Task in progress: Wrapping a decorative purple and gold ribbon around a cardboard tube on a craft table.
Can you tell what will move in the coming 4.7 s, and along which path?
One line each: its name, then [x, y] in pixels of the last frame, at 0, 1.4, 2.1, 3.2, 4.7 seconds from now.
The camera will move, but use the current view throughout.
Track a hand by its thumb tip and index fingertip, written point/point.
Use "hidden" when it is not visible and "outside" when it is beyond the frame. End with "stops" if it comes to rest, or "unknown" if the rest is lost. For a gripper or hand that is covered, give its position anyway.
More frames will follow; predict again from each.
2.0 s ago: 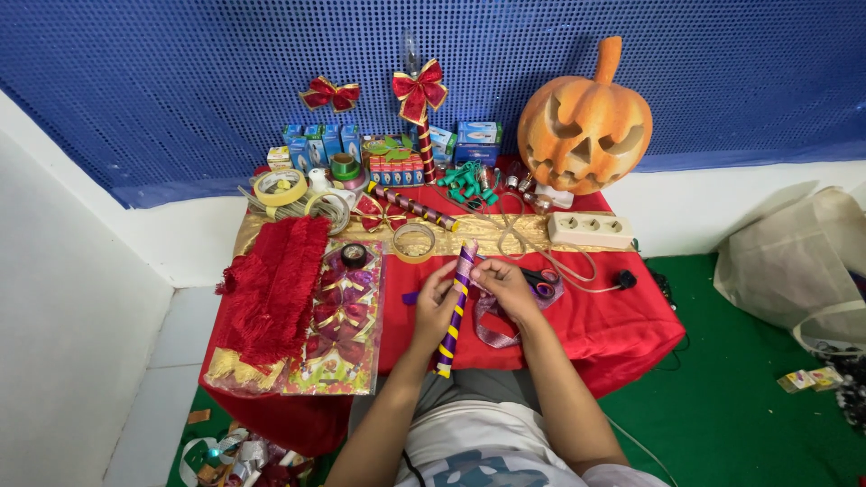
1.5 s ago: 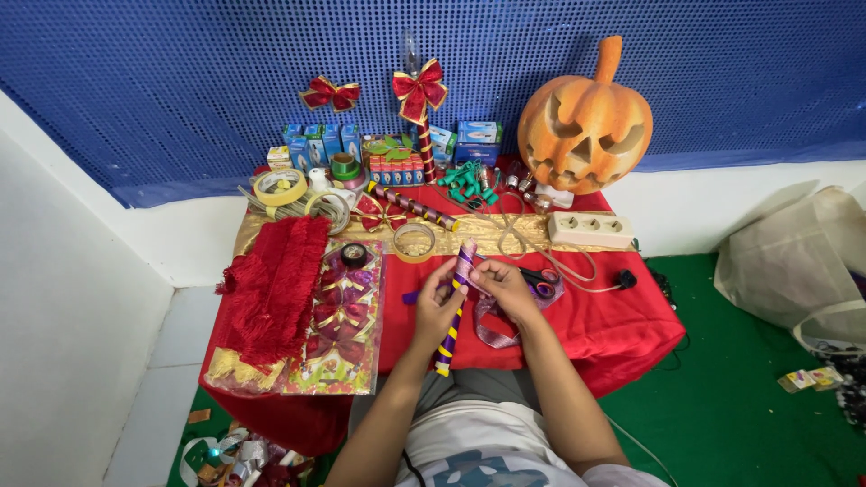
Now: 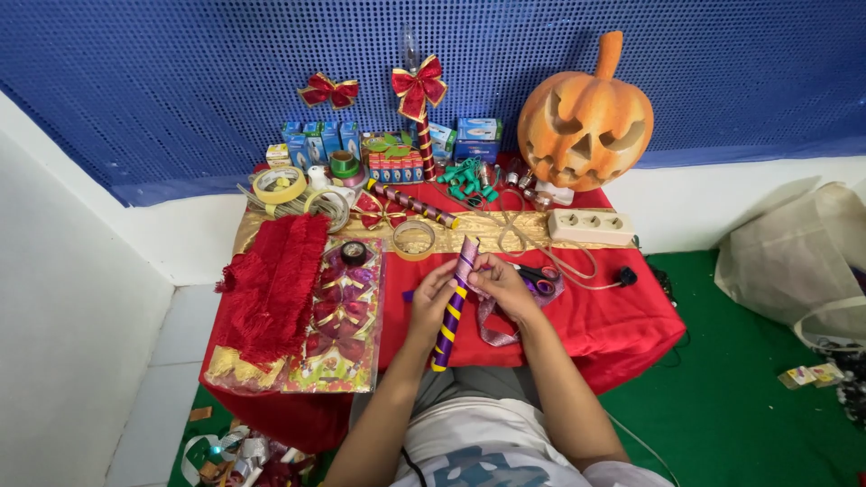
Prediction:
purple and yellow striped tube: [455, 304] [459, 294] [460, 293] [460, 288] [452, 283]
pink glitter ribbon: [487, 310] [487, 306] [491, 310] [494, 311] [475, 277]
left hand: [455, 282]/[454, 261] [468, 290]/[447, 262] [457, 287]/[449, 263] [472, 293]/[448, 259] [444, 283]/[431, 259]

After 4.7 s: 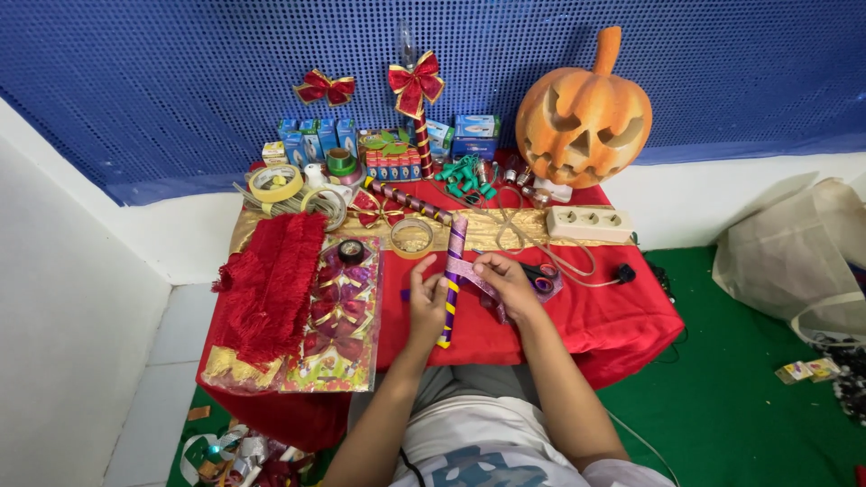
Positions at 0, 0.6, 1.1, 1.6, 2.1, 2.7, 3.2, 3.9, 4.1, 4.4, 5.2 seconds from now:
pink glitter ribbon: [475, 276] [482, 288] [468, 279] [476, 285] [490, 303] [473, 280] [476, 278] [475, 280] [474, 279] [473, 280] [480, 292]
left hand: [444, 281]/[431, 258] [442, 283]/[428, 255] [440, 281]/[426, 256] [441, 282]/[426, 256] [447, 283]/[432, 255] [458, 284]/[439, 262] [460, 284]/[443, 257] [460, 284]/[451, 258] [458, 283]/[446, 257] [453, 280]/[435, 254] [445, 280]/[437, 259]
right hand: [472, 265]/[471, 266] [464, 276]/[464, 262] [464, 280]/[463, 272] [464, 278]/[464, 268] [464, 279]/[462, 265] [468, 272]/[468, 265] [469, 268]/[469, 264] [465, 274]/[466, 266] [468, 269]/[469, 263] [467, 271]/[466, 268] [463, 273]/[464, 271]

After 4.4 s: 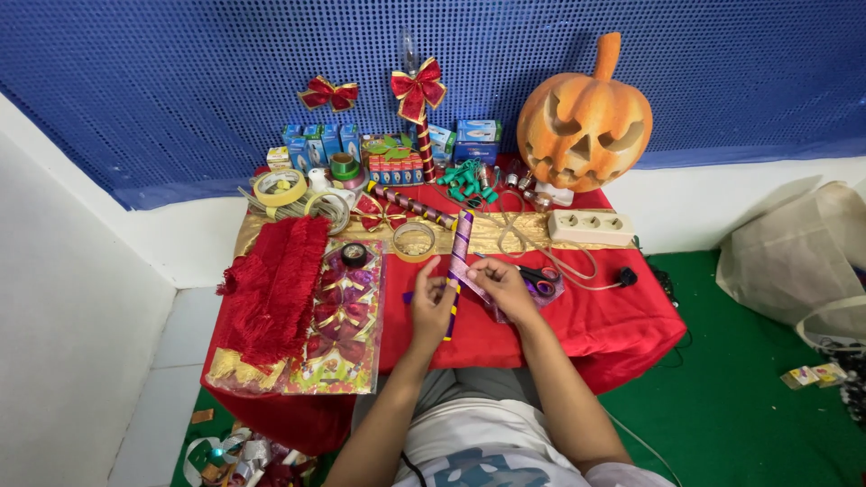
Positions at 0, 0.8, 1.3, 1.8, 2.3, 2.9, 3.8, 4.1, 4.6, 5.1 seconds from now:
pink glitter ribbon: [474, 283] [481, 295] [488, 303] [488, 302] [474, 287] [470, 278] [486, 303] [486, 303] [484, 299] [481, 293]
left hand: [454, 283]/[435, 257] [446, 283]/[437, 262] [451, 285]/[444, 259] [469, 294]/[447, 263] [457, 286]/[441, 260] [450, 284]/[437, 261] [450, 286]/[439, 259] [450, 285]/[444, 262] [466, 290]/[448, 264] [458, 286]/[451, 264]

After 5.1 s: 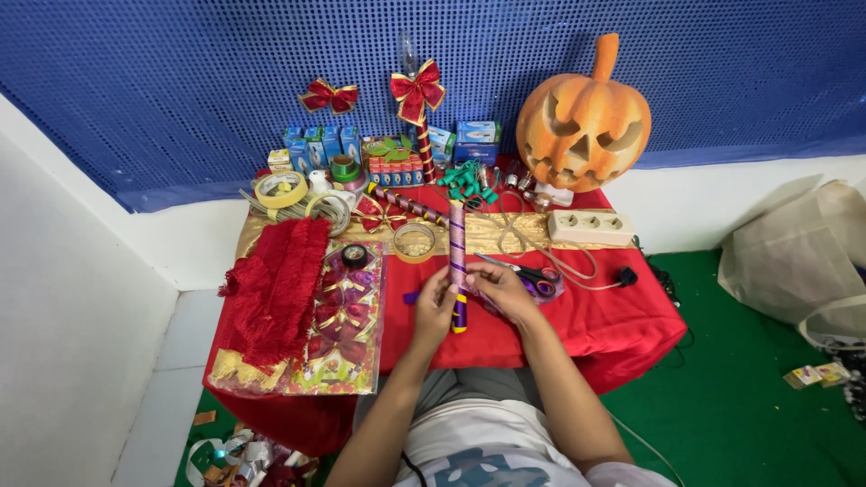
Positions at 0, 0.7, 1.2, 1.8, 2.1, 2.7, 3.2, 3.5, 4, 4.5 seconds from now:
purple and yellow striped tube: [457, 266] [453, 272] [447, 274] [442, 275] stops
pink glitter ribbon: [482, 294] [470, 286] [463, 285] [461, 289] [459, 291] stops
left hand: [459, 287]/[452, 264] [462, 286]/[451, 270] [450, 288]/[451, 274] [446, 283]/[450, 271] [443, 283]/[448, 270] [447, 287]/[451, 273] [445, 288]/[451, 274] [442, 291]/[450, 275] [446, 282]/[451, 272] [444, 277]/[444, 267]
right hand: [466, 281]/[460, 269] [463, 286]/[457, 274] [460, 288]/[454, 275] [460, 291]/[459, 284] [460, 291]/[457, 285] [462, 286]/[458, 284] [462, 288]/[459, 283] [460, 290]/[460, 275] [459, 294]/[455, 288] [460, 290]/[456, 288]

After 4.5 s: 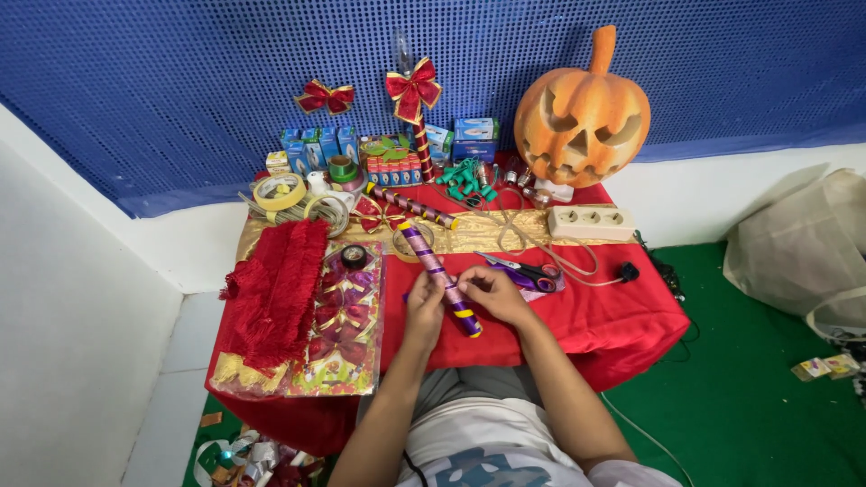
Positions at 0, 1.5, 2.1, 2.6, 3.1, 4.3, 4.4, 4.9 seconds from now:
purple and yellow striped tube: [440, 279] [440, 271] [433, 270] [431, 274] [427, 279] [418, 280] [419, 277] [421, 268]
left hand: [442, 275]/[443, 266] [454, 289]/[431, 260] [445, 286]/[427, 259] [440, 290]/[427, 263] [437, 293]/[430, 272] [448, 297]/[430, 272] [449, 288]/[430, 272] [439, 282]/[429, 269]

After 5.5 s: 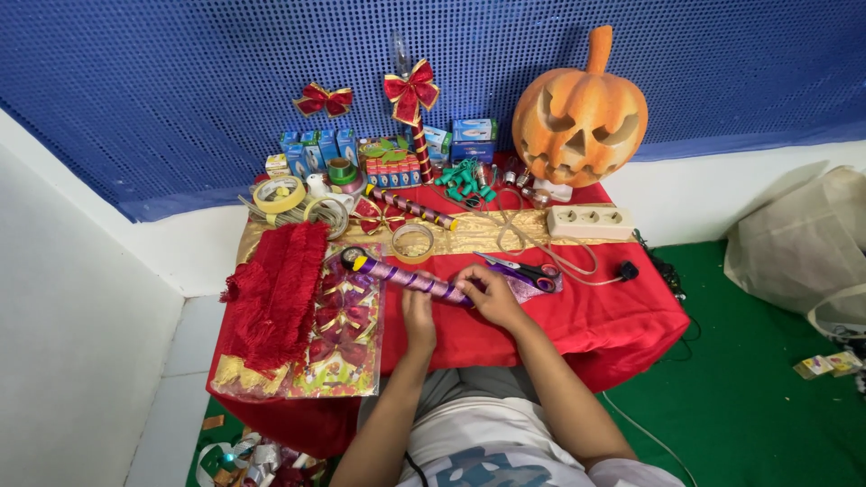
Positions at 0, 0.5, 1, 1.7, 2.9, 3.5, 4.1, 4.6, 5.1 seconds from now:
left hand: [434, 289]/[435, 279] [436, 288]/[435, 285] [441, 289]/[432, 289] [441, 295]/[433, 287] [450, 288]/[443, 274] [452, 293]/[442, 280] [452, 303]/[441, 279] [476, 297]/[467, 285] [466, 294]/[461, 284]
right hand: [457, 285]/[457, 285] [453, 287]/[459, 288] [455, 286]/[458, 289] [458, 285]/[459, 289] [458, 279]/[466, 284] [460, 279]/[468, 288] [461, 278]/[469, 288] [466, 273]/[474, 284] [478, 263]/[471, 275]

